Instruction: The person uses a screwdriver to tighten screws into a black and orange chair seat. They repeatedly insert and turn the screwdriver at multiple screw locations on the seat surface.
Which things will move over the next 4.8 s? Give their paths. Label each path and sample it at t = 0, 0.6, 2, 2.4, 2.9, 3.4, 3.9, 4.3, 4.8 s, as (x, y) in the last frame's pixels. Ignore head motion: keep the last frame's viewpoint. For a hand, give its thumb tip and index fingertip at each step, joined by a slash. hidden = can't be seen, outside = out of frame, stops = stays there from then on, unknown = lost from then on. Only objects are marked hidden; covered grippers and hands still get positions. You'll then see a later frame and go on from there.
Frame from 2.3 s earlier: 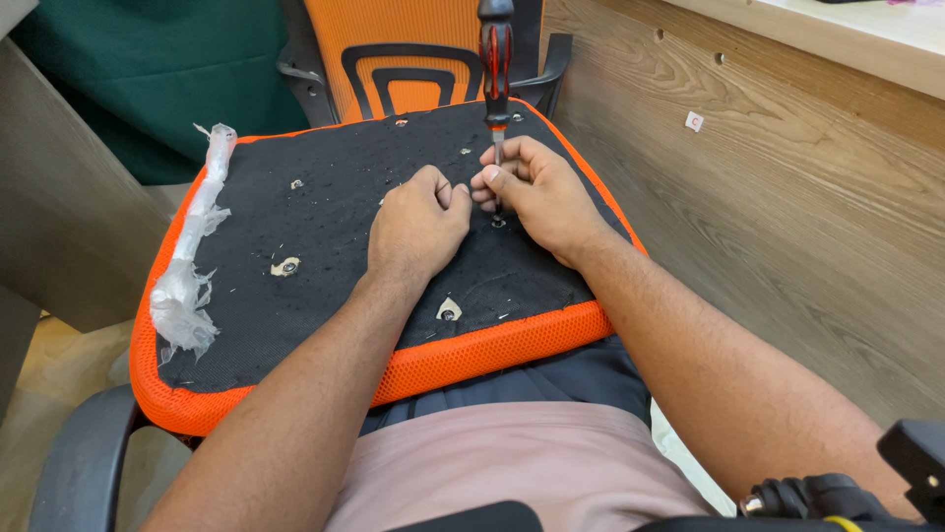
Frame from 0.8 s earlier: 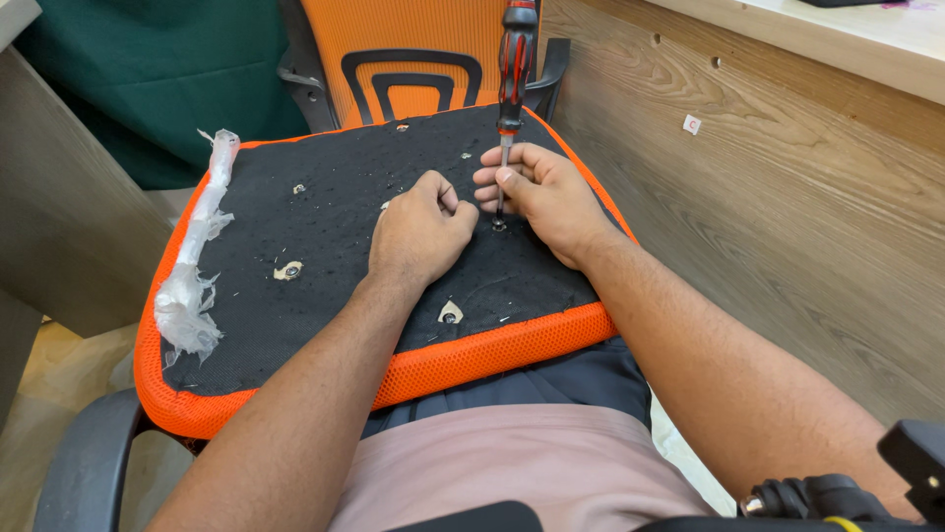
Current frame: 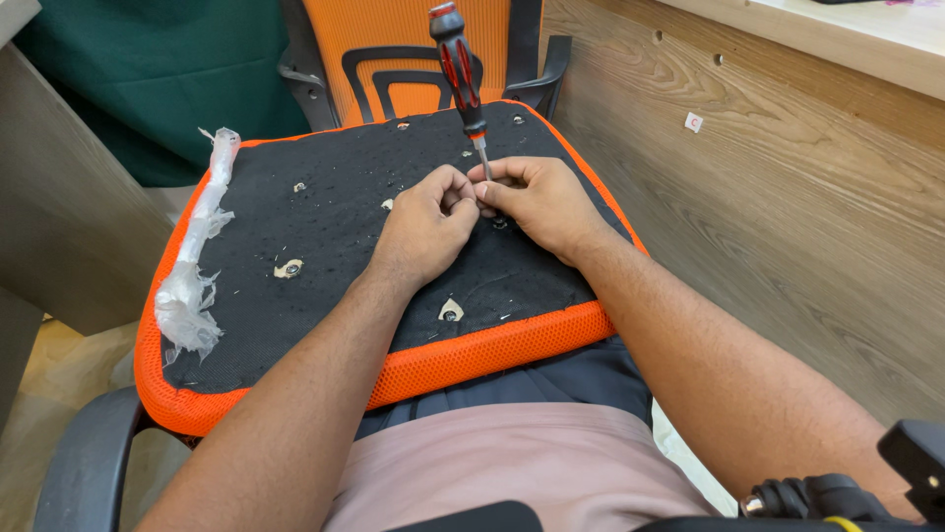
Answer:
red and black screwdriver: (471, 112) (471, 111) (510, 107) (504, 107) (513, 111) (498, 109) (509, 110) (521, 110) (505, 107)
left hand: (469, 200)/(469, 204) (467, 204)/(471, 204) (463, 204)/(452, 220) (465, 207)/(450, 219) (467, 210)/(453, 221) stops
right hand: (480, 186)/(470, 178) (478, 186)/(475, 189) (490, 172)/(489, 169) (490, 173)/(491, 169) (493, 167)/(493, 166) (488, 170)/(484, 170) (491, 169)/(493, 168) (505, 163)/(487, 156) (500, 165)/(489, 164)

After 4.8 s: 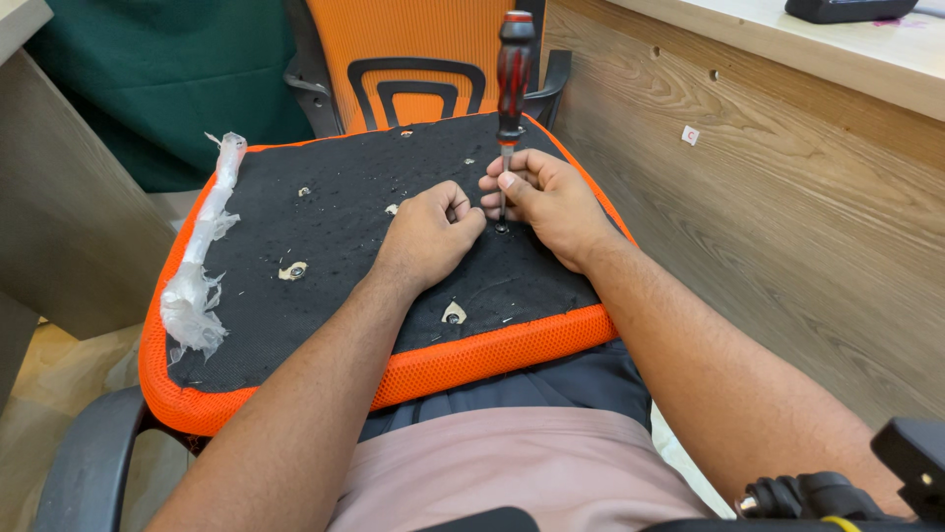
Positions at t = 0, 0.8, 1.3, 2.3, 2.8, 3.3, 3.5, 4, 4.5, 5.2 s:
left hand: (472, 222)/(462, 231) (491, 241)/(471, 245) (491, 249)/(489, 228) (456, 230)/(447, 211) stops

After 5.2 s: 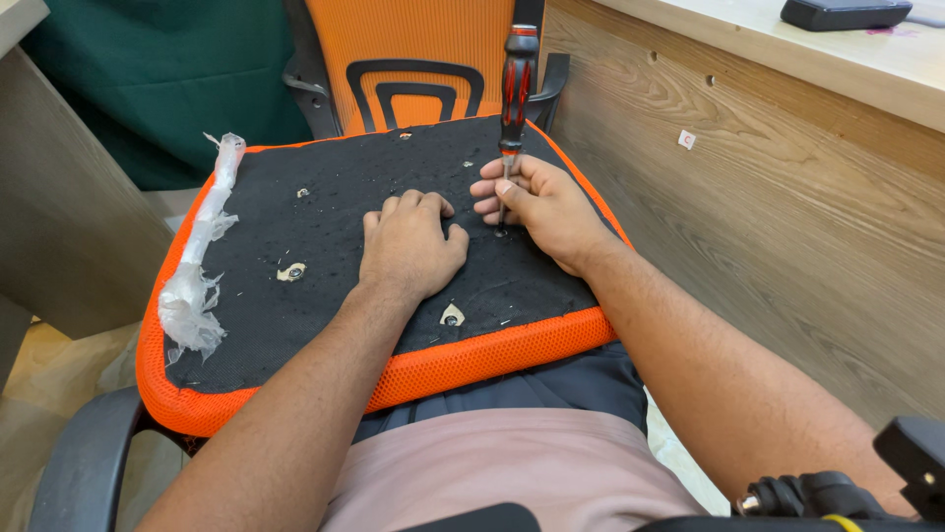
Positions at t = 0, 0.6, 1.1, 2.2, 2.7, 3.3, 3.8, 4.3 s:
red and black screwdriver: (511, 129) (496, 130) (499, 129) (514, 123) (546, 135) (485, 212) (462, 141) (429, 160)
black and orange chair seat: (390, 259) (390, 259) (390, 259) (390, 262) (394, 256) (394, 243) (375, 244) (370, 250)
left hand: (452, 235)/(443, 216) (453, 235)/(444, 216) (453, 236)/(444, 217) (465, 261)/(458, 226) (459, 321)/(449, 247) (457, 298)/(442, 219) (442, 283)/(416, 229) (447, 288)/(429, 285)
right hand: (500, 182)/(487, 177) (496, 187)/(488, 186) (489, 185)/(489, 183) (495, 183)/(498, 176) (533, 181)/(523, 187) (504, 210)/(485, 194) (445, 197)/(446, 190) (421, 221)/(419, 207)

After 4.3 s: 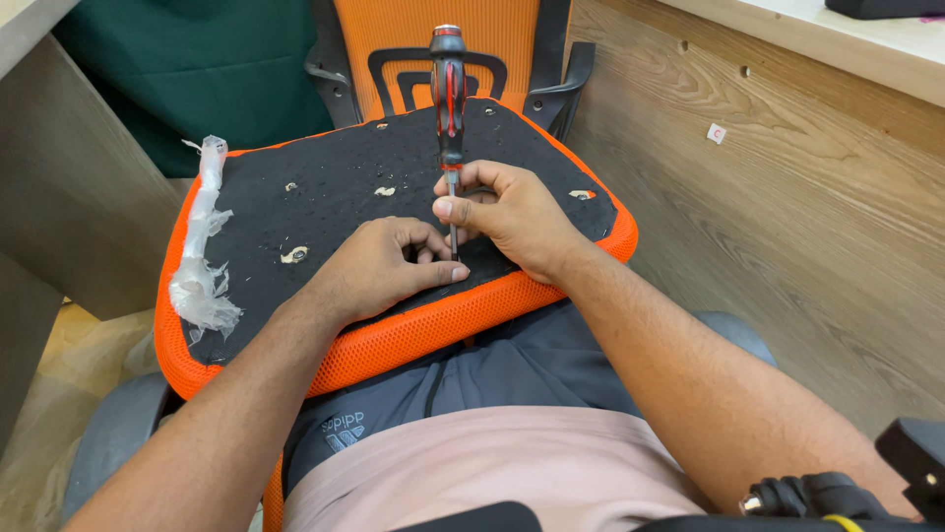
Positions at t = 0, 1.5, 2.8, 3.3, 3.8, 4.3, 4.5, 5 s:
red and black screwdriver: (450, 145) (445, 150) (463, 153) (462, 153) (457, 155) (463, 156) (470, 163) (478, 154)
left hand: (464, 274)/(447, 271) (467, 247)/(475, 237) (469, 259)/(472, 252) (470, 259)/(467, 253) (472, 262)/(463, 259) (475, 260)/(458, 260) (472, 262)/(477, 256) (474, 261)/(466, 259)
right hand: (441, 206)/(440, 193) (450, 162)/(430, 170) (455, 52)/(450, 124) (427, 68)/(449, 116) (416, 57)/(437, 98) (430, 47)/(449, 98) (429, 50)/(455, 120) (448, 38)/(465, 99)

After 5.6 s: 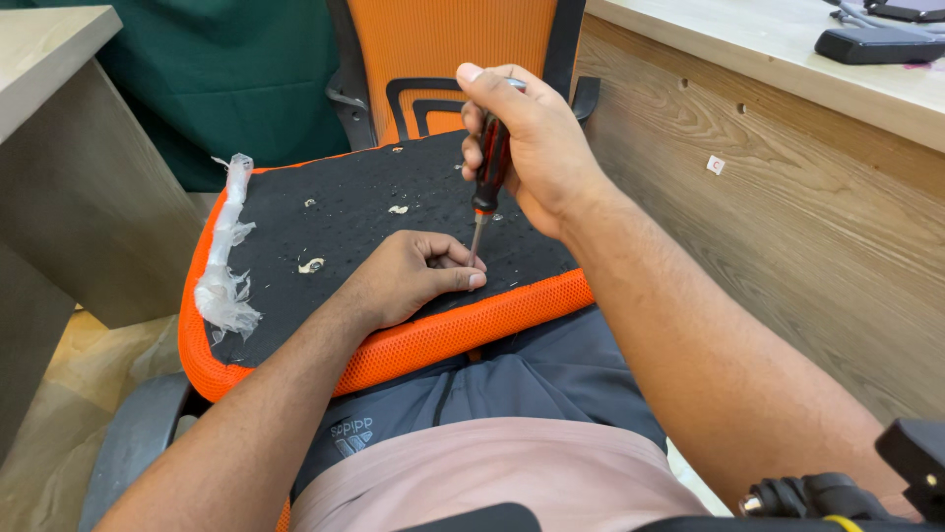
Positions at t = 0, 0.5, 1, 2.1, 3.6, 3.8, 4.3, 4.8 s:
right hand: (484, 85)/(493, 113) (485, 91)/(495, 113) (460, 96)/(487, 128) (481, 82)/(492, 115) (454, 125)/(483, 158) (478, 105)/(496, 130) (487, 89)/(510, 129) (482, 102)/(508, 145)

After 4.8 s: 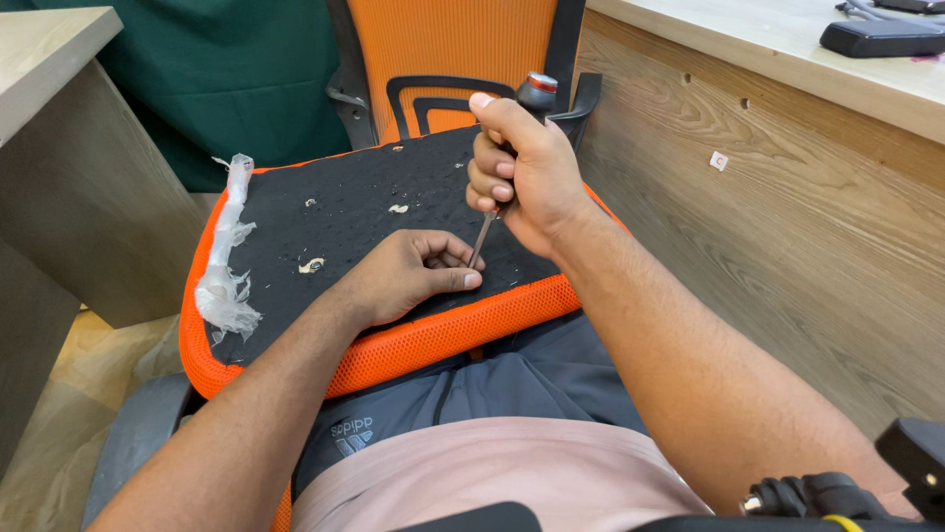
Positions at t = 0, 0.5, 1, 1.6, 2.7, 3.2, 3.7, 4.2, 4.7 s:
red and black screwdriver: (505, 174) (488, 168) (540, 177) (532, 184) (533, 184) (507, 189) (493, 173) (493, 165) (471, 169)
left hand: (478, 279)/(479, 271) (477, 289)/(476, 269) (480, 291)/(460, 288) (479, 284)/(472, 286) (465, 252)/(452, 290) (454, 271)/(471, 252) (467, 273)/(467, 262) (474, 270)/(470, 260) (469, 266)/(474, 255)
right hand: (477, 95)/(504, 139) (458, 136)/(467, 172) (529, 148)/(527, 175) (516, 152)/(516, 180) (516, 152)/(515, 182) (505, 164)/(502, 174) (496, 169)/(482, 137) (494, 159)/(477, 163) (458, 216)/(465, 224)

